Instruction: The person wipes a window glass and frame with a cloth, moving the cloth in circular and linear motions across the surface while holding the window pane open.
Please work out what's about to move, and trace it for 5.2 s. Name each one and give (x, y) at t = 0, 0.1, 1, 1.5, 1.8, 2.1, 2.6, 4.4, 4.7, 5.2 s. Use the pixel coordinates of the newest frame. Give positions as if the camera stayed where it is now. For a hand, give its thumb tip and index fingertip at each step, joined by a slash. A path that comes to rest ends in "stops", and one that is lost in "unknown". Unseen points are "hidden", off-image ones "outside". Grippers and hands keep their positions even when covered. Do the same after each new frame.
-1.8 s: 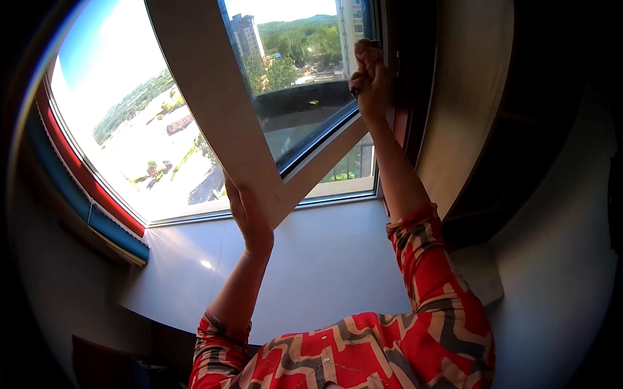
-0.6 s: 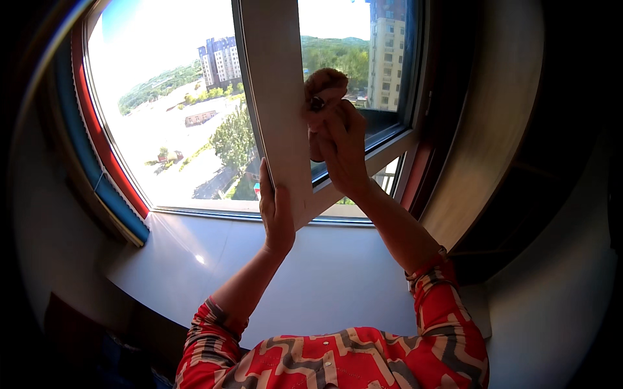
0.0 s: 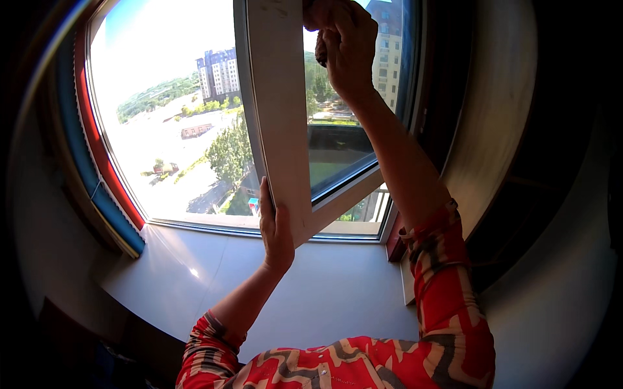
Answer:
pink cleaning cloth: (318, 18) (319, 7) (410, 46) (407, 111) (402, 133) (385, 93) (364, 75) (363, 142) (335, 161) (390, 141)
white-framed casement window sash: (329, 92) (331, 90) (331, 95) (332, 100) (332, 103) (336, 103) (334, 109) (321, 114) (330, 121) (323, 126)
right hand: (336, 9)/(329, 15) outside/(333, 3) (411, 50)/(407, 40) (404, 115)/(404, 107) (399, 135)/(404, 130) (384, 95)/(391, 83) (364, 92)/(367, 80) (356, 154)/(363, 141) (339, 174)/(346, 169) (387, 142)/(391, 133)

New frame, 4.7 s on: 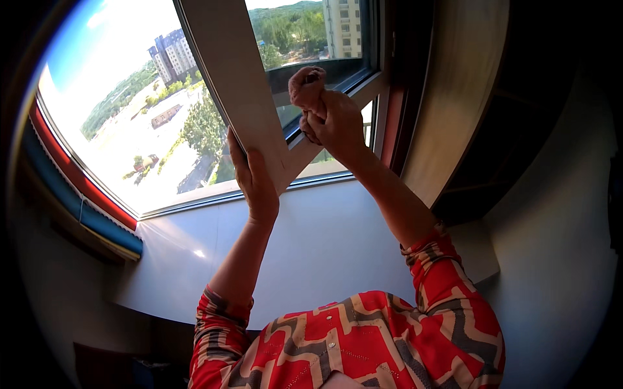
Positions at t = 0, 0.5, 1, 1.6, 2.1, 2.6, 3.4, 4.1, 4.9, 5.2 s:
pink cleaning cloth: (308, 95) (369, 70) (381, 74) (345, 98) (304, 152) (325, 219) (352, 254) (391, 256) (427, 269) (415, 229)
white-framed casement window sash: (292, 49) (285, 56) (288, 53) (286, 49) (300, 43) (290, 55) (272, 171) (238, 61) (278, 37) (252, 8)
left hand: (250, 145)/(236, 125) (250, 147)/(233, 128) (248, 148)/(230, 128) (247, 151)/(232, 132) (254, 162)/(237, 138) (246, 162)/(227, 141) (231, 178)/(227, 155) (192, 177)/(186, 167) (229, 175)/(209, 154) (231, 193)/(204, 168)
right hand: (317, 109)/(323, 102) (366, 71)/(368, 61) (371, 67)/(379, 73) (339, 103)/(348, 103) (304, 164)/(308, 150) (328, 228)/(318, 221) (365, 248)/(355, 235) (402, 252)/(393, 240) (447, 260)/(433, 257) (430, 223)/(426, 195)

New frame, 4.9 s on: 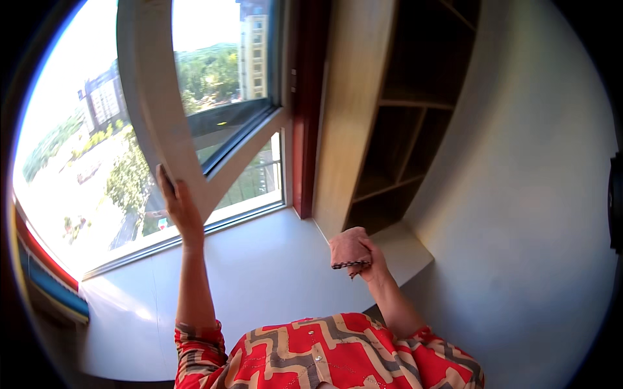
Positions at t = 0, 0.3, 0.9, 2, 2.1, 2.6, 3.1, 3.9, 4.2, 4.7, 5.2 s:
pink cleaning cloth: (349, 250) (320, 202) (131, 67) (316, 264) (331, 276) (347, 293) (347, 292) (348, 291) (349, 294) (353, 294) (354, 300)
white-framed casement window sash: (214, 78) (211, 55) (210, 52) (203, 57) (212, 57) (222, 59) (224, 59) (221, 58) (228, 55) (225, 52) (225, 51)
left hand: (178, 179)/(161, 166) (181, 190)/(158, 176) (179, 193)/(153, 180) unknown
right hand: (364, 237)/(352, 239) (328, 192)/(323, 176) (132, 86)/(124, 57) (316, 257)/(316, 252) (328, 269)/(329, 267) (345, 286)/(346, 284) (347, 288)/(347, 286) (345, 287)/(345, 286) (340, 289)/(342, 290) (343, 289)/(346, 290) (345, 295)/(346, 294)

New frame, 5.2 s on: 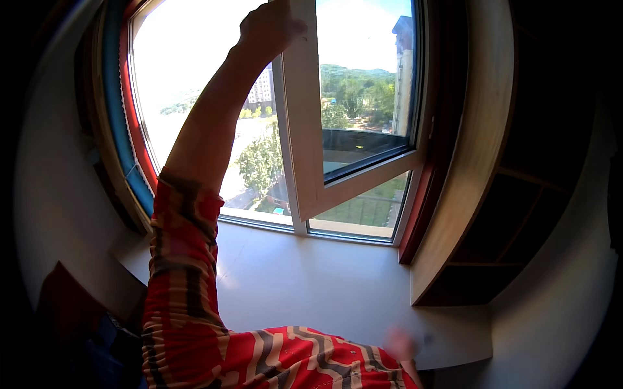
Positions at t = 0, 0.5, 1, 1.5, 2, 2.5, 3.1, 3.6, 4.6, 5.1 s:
pink cleaning cloth: (396, 342) (397, 345) (399, 348) (399, 345) (398, 345) (397, 343) (393, 340) (393, 347) (393, 342) (383, 338)
white-framed casement window sash: (358, 88) (352, 92) (340, 86) (339, 81) (341, 82) (330, 85) (288, 93) (330, 84) (342, 79) (343, 80)
left hand: (292, 25)/outside (283, 30)/outside (272, 36)/(257, 18) (272, 39)/(261, 31) (248, 43)/(245, 35) (246, 45)/(243, 43) (376, 193)/(386, 181) (277, 51)/(247, 29) (278, 45)/(259, 29) (277, 44)/(256, 36)

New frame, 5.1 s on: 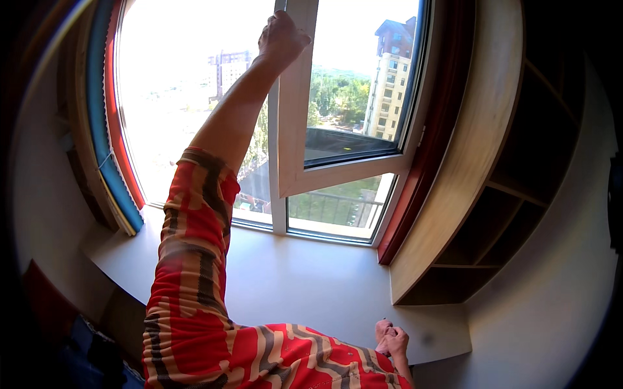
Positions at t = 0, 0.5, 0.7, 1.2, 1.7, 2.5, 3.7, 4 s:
pink cleaning cloth: (384, 335) (381, 330) (382, 330) (383, 332) (383, 330) (373, 331) (347, 268) (340, 278)
left hand: (306, 34)/(283, 21) (312, 38)/(287, 22) (304, 34)/(282, 20) (274, 51)/(269, 35) (156, 268)/(152, 271) (143, 316)/(147, 321) (316, 267)/(318, 262) (338, 277)/(348, 277)
right hand: (386, 330)/(387, 327) (384, 325)/(386, 323) (387, 329)/(389, 326) (387, 331)/(390, 328) (396, 325)/(392, 319) (384, 323)/(376, 321) (357, 267)/(352, 257) (353, 281)/(344, 268)

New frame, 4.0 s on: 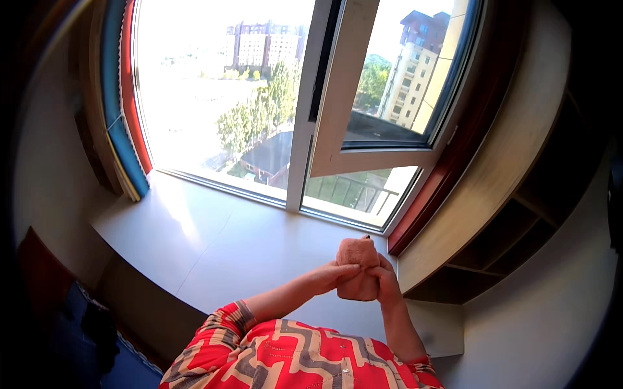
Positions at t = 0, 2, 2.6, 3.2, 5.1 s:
pink cleaning cloth: (357, 267) (325, 115) (340, 76) outside (394, 297)
white-framed casement window sash: (399, 73) (404, 37) (405, 45) (417, 58) (416, 74)
left hand: (357, 266)/(365, 266) (306, 135)/(316, 124) (307, 133)/(319, 127) (319, 125)/(329, 122) (390, 6)/outside
right hand: (370, 272)/(363, 257) (320, 133)/(310, 111) (331, 83)/(337, 64) outside (403, 294)/(403, 280)

